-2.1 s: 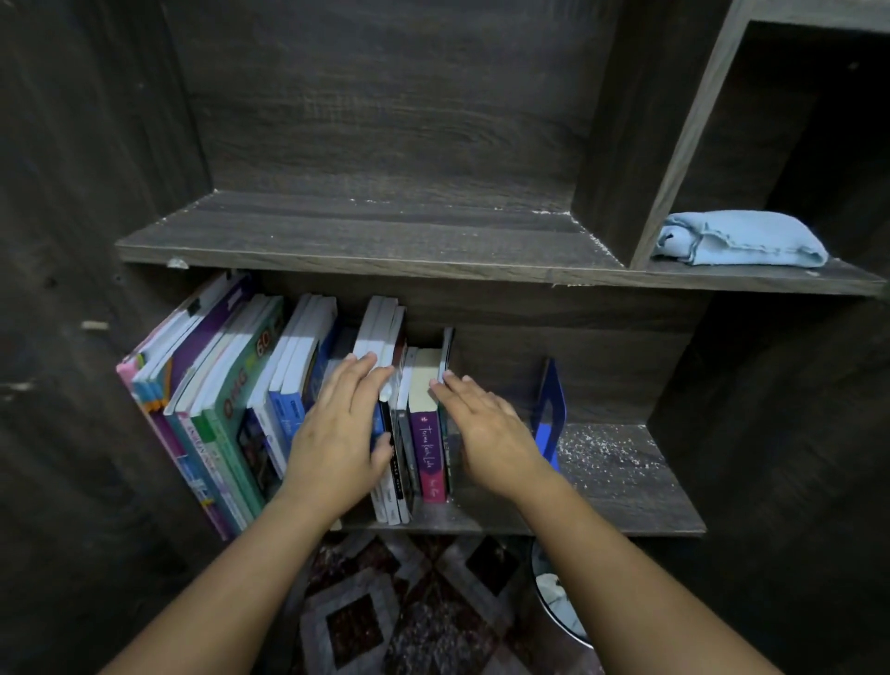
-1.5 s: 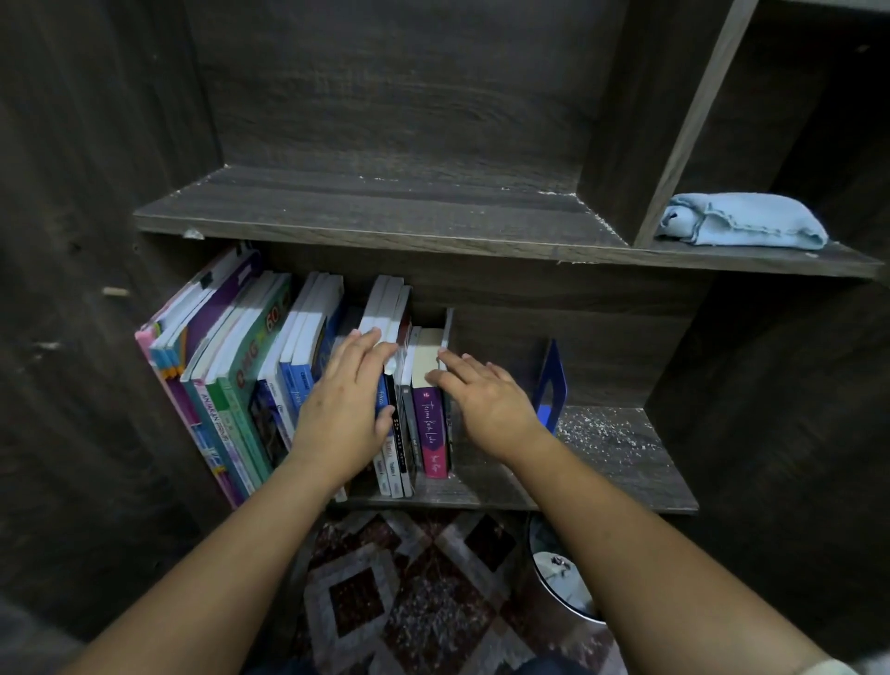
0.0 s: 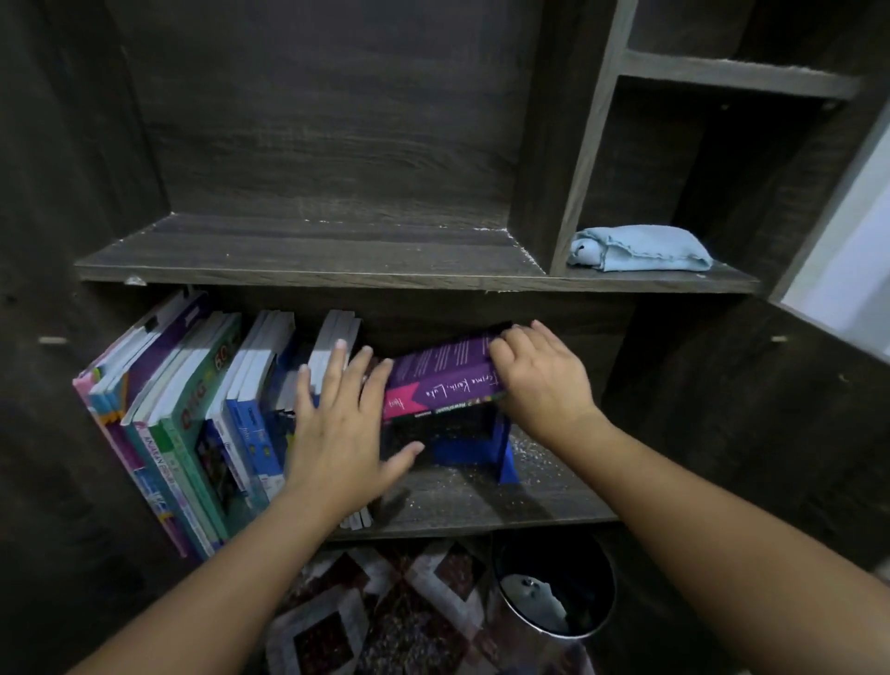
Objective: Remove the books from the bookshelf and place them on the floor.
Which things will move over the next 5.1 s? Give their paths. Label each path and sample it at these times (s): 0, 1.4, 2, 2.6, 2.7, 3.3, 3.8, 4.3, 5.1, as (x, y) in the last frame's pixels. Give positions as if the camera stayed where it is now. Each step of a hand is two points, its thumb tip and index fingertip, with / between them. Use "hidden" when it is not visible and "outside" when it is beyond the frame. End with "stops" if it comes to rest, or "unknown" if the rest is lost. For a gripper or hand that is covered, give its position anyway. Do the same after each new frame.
purple book with thin green book: (442, 379) outside outside outside outside outside outside hidden hidden
left hand: (418, 446)/(378, 365) outside outside outside outside outside outside/(763, 645) (465, 525)/(460, 470) (347, 461)/(314, 396)
right hand: (500, 389)/(503, 355) outside outside outside outside outside outside (545, 506)/(546, 487) (410, 480)/(401, 452)

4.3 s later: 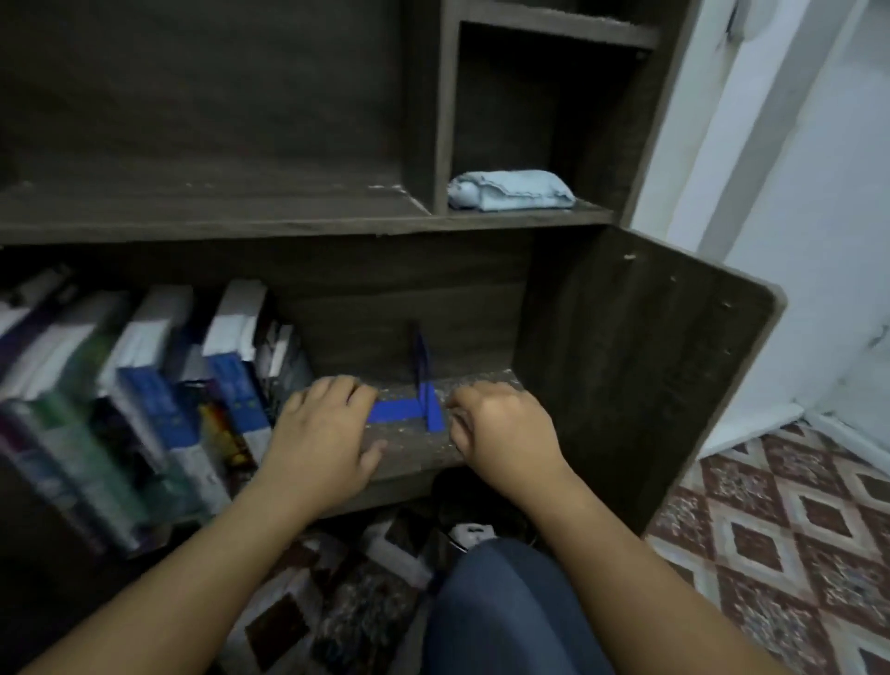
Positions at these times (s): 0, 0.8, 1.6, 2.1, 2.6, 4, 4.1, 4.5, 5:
black Hot Tips book with thin grey book: (278, 365) (278, 365) (278, 365) (278, 365) (268, 378) (356, 350) (361, 343) (373, 368) (491, 448)
left hand: (381, 451)/(372, 404) (262, 418)/(216, 355) (244, 429)/(206, 355) (221, 431)/(204, 357) (230, 433)/(207, 359) (369, 459)/(336, 405) (371, 447)/(341, 391) (316, 421)/(335, 379) (440, 441)/(464, 422)
right hand: (451, 420)/(451, 405) (333, 432)/(320, 407) (301, 408)/(268, 356) (258, 410)/(275, 361) (272, 406)/(297, 339) (369, 358)/(380, 362) (375, 346)/(384, 354) (373, 383)/(438, 278) (492, 443)/(489, 426)

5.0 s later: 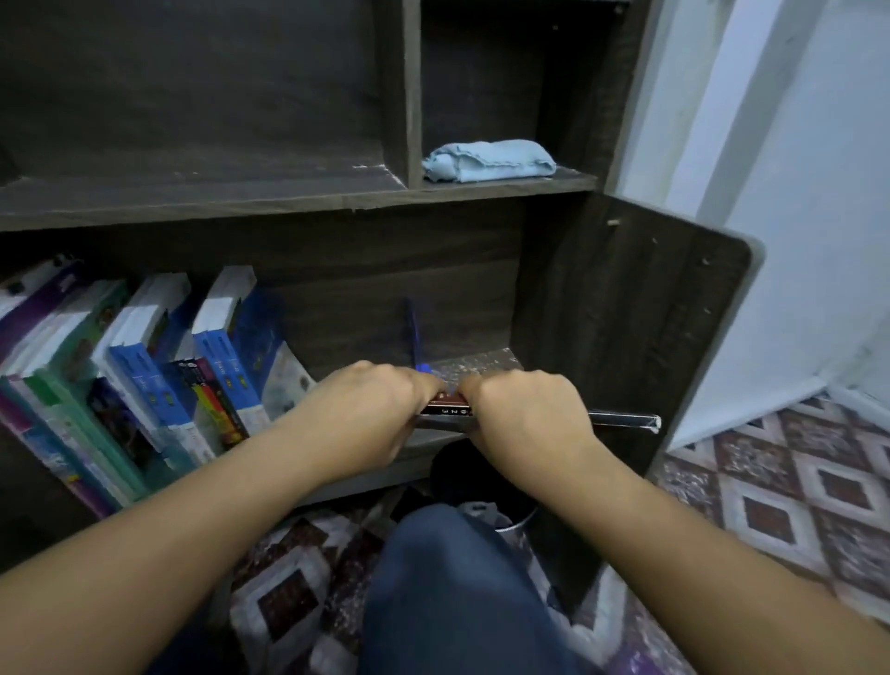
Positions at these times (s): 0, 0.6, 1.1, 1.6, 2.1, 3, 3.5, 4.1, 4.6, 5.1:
black Hot Tips book with thin grey book: (456, 408) (745, 588) (731, 651) outside outside outside stops
left hand: (417, 407)/(442, 390) (716, 569)/(727, 569) (709, 621)/(716, 609) (683, 619)/(691, 600) (675, 624)/(688, 602) (560, 460)/(558, 433) (298, 396)/(278, 343) (235, 400)/(190, 353) (245, 369)/(199, 307) (242, 369)/(211, 340)
right hand: (469, 410)/(467, 393) (758, 591)/(741, 561) (745, 651)/(718, 612) outside/(687, 662) outside (601, 452)/(598, 431) (340, 362)/(328, 347) (311, 393)/(301, 382) (323, 391)/(307, 381) (325, 396)/(310, 387)

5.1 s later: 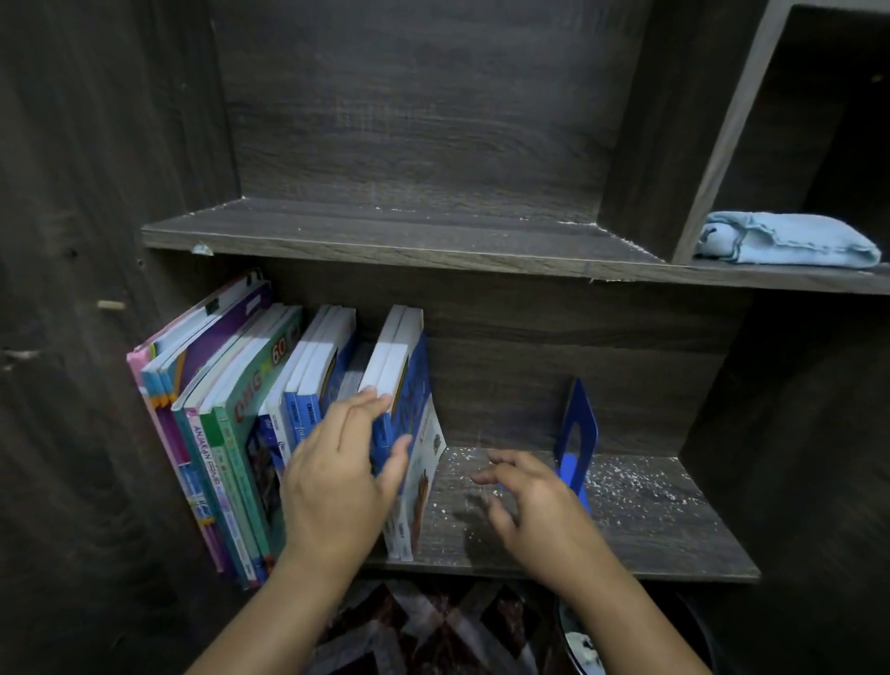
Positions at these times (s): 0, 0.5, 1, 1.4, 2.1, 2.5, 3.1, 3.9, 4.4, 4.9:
pair of blue and white Fokus textbooks: (403, 418) (406, 428) (445, 438) (425, 462) (481, 501) (559, 556) outside outside outside outside
left hand: (405, 443)/(381, 403) (399, 462)/(364, 484) (442, 491)/(410, 486) (430, 517)/(400, 494) (451, 547)/(472, 474) (589, 577)/(596, 535) outside outside outside outside
right hand: (485, 494)/(468, 476) (498, 490)/(479, 454) (492, 490)/(476, 427) (488, 496)/(474, 432) (575, 476)/(572, 371) (677, 654)/(704, 591) outside outside outside outside

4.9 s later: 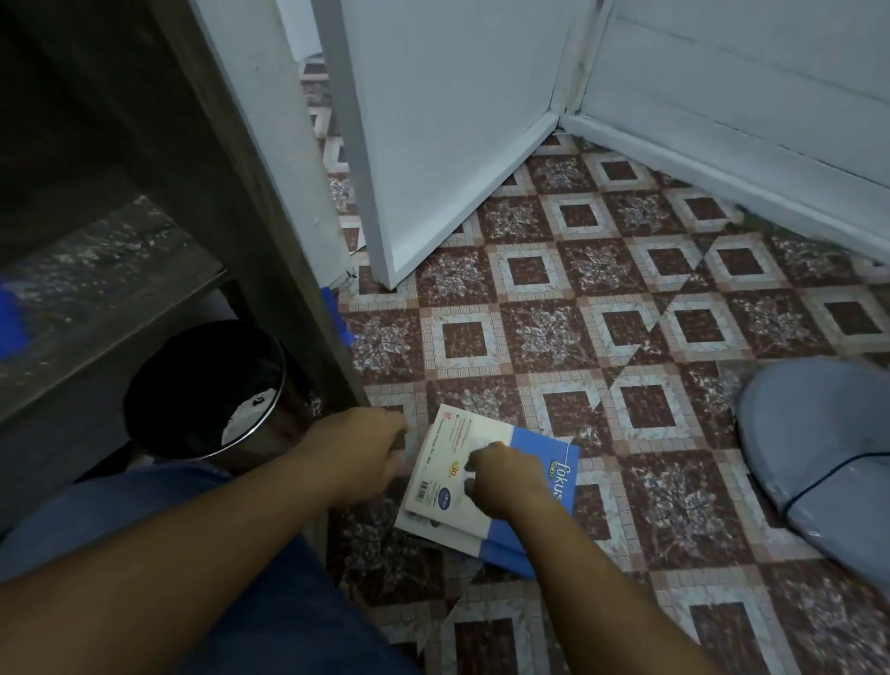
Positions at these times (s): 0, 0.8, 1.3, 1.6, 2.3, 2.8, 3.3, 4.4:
left hand: (410, 449)/(408, 430) outside outside outside outside outside outside outside
right hand: (470, 474)/(473, 466) outside outside outside outside outside outside outside

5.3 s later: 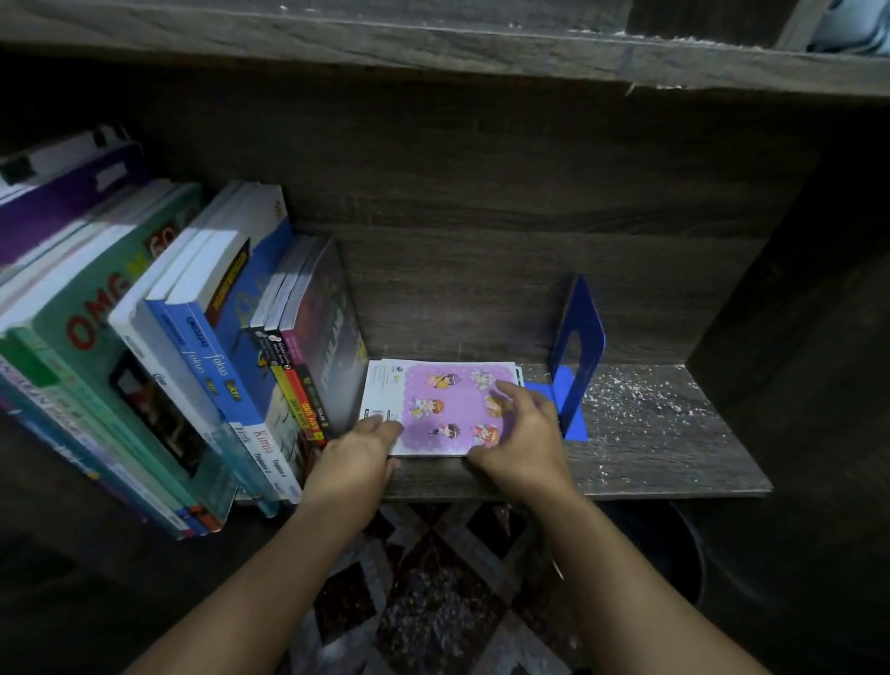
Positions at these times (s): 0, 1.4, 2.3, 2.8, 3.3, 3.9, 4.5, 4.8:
pair of small cartoon books, one pink: (445, 408) (519, 426) outside outside outside outside outside outside
left hand: (398, 453)/(400, 418) (401, 432)/(407, 394) outside outside outside outside outside outside
right hand: (467, 454)/(485, 385) (584, 464)/(608, 421) outside outside outside outside outside outside

